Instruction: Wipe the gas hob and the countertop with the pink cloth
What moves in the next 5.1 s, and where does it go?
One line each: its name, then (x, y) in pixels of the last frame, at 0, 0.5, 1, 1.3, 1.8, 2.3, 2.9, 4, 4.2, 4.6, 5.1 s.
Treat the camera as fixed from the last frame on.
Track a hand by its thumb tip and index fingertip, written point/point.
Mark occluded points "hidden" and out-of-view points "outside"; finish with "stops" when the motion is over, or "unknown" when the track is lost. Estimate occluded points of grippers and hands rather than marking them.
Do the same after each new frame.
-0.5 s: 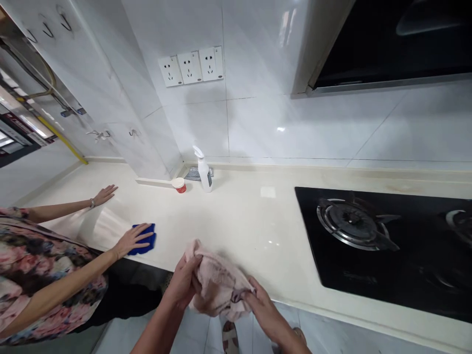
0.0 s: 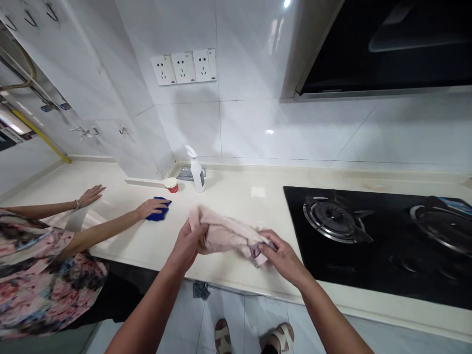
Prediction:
pink cloth: (229, 237) (239, 259) (242, 260) (225, 244) (232, 212) (239, 249) (253, 280) (217, 213) (186, 243) (210, 254) (224, 266)
left hand: (210, 225)/(208, 216) (214, 254)/(212, 248) (225, 265)/(218, 252) (208, 225)/(200, 215) (227, 194)/(224, 187) (224, 260)/(224, 246) (196, 250)/(199, 243) (192, 252)/(193, 242) (181, 262)/(182, 250) (176, 279)/(180, 271) (189, 275)/(192, 268)
right hand: (259, 245)/(256, 242) (273, 255)/(269, 249) (260, 274)/(263, 259) (270, 262)/(268, 265) (284, 276)/(281, 280) (237, 243)/(244, 234) (249, 294)/(245, 280) (202, 219)/(205, 209) (174, 262)/(171, 248) (202, 264)/(201, 246) (212, 285)/(211, 265)

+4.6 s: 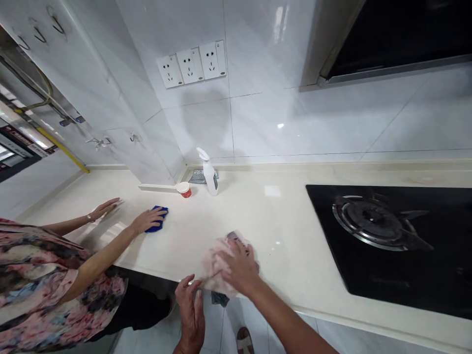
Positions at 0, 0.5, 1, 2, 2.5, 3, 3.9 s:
pink cloth: (229, 264) (246, 276) (277, 296) (288, 231) (297, 200) (349, 300) (320, 209)
left hand: (197, 293)/(200, 284) (210, 289)/(212, 280) (232, 275)/(235, 268) (268, 268)/(269, 256) stops
right hand: (222, 274)/(219, 254) (234, 298)/(232, 275) (277, 315)/(265, 309) (275, 248)/(273, 233) (288, 209)/(288, 200) (357, 298)/(336, 280) (303, 213)/(304, 204)

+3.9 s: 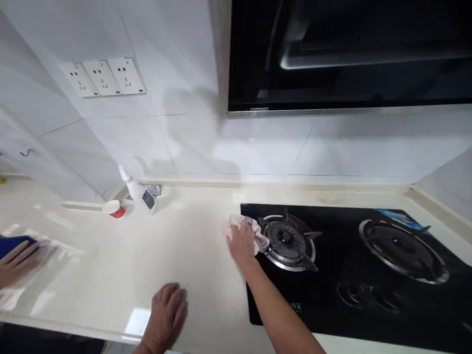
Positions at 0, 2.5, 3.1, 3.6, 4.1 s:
pink cloth: (246, 233) hidden (341, 257) (324, 321) (382, 275)

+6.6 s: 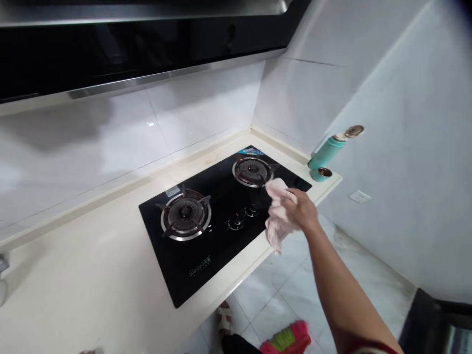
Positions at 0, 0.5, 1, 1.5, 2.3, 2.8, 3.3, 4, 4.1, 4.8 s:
pink cloth: (280, 213) (280, 221) (228, 284) outside outside outside outside outside outside outside
right hand: (283, 202)/(283, 196) (277, 218)/(281, 213) (214, 284)/(224, 273) outside/(171, 348) outside outside (177, 304)/(186, 284) (178, 298)/(184, 282) (178, 297)/(183, 280) (178, 302)/(186, 285)

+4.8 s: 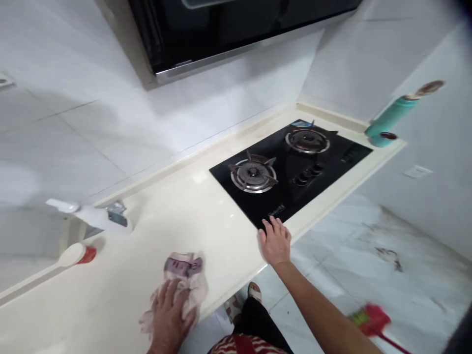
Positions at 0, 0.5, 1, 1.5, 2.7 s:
pink cloth: (178, 289) (160, 237) (227, 275) outside (236, 261)
left hand: (189, 304)/(188, 292) (177, 237)/(172, 231) (246, 301)/(240, 280) outside (235, 266)/(228, 245)
right hand: (263, 230)/(265, 221) (263, 234)/(266, 222) (264, 235)/(266, 224) (264, 235)/(266, 223) (244, 247)/(240, 234)

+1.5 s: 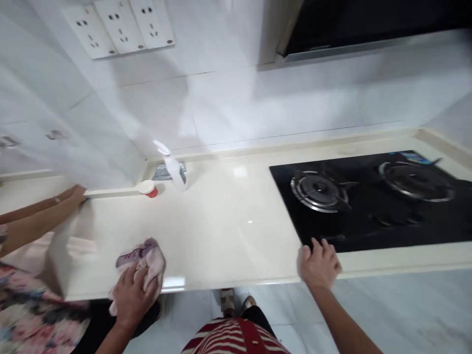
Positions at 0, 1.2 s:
pink cloth: (140, 269) (273, 252)
left hand: (154, 277)/(152, 268) (271, 256)/(270, 236)
right hand: (308, 246)/(315, 238) (287, 246)/(286, 232)

